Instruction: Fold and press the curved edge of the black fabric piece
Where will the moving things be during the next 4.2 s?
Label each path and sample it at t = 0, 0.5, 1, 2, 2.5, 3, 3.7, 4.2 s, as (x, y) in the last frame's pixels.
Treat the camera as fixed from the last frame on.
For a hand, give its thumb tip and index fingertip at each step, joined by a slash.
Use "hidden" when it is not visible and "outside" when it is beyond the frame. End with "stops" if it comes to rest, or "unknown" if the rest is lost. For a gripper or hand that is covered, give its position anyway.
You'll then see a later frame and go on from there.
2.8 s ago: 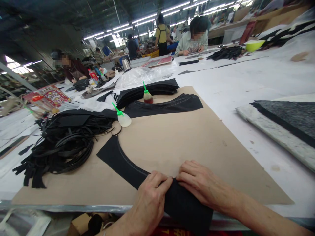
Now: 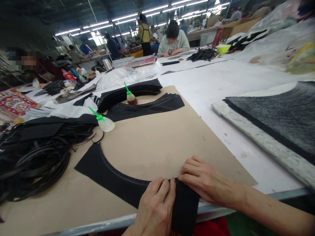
left hand: (170, 196)/(176, 180) (170, 196)/(179, 181) (173, 189)/(185, 179) (180, 196)/(185, 180) (180, 197)/(185, 180) (178, 195)/(190, 178) (179, 194)/(190, 176) (170, 187)/(182, 171)
right hand: (185, 182)/(182, 185) (191, 182)/(181, 180) (186, 181)/(183, 181) (197, 182)/(187, 182) (205, 190)/(183, 180) (216, 200)/(195, 191) (217, 200)/(196, 191) (215, 201)/(193, 192)

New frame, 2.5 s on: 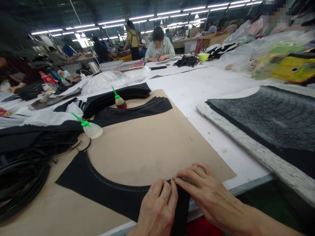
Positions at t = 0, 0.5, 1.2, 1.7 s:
left hand: (170, 197)/(175, 180) (169, 196)/(180, 178) (170, 195)/(179, 175) (160, 188)/(171, 172)
right hand: (192, 187)/(172, 180) (202, 195)/(184, 190) stops

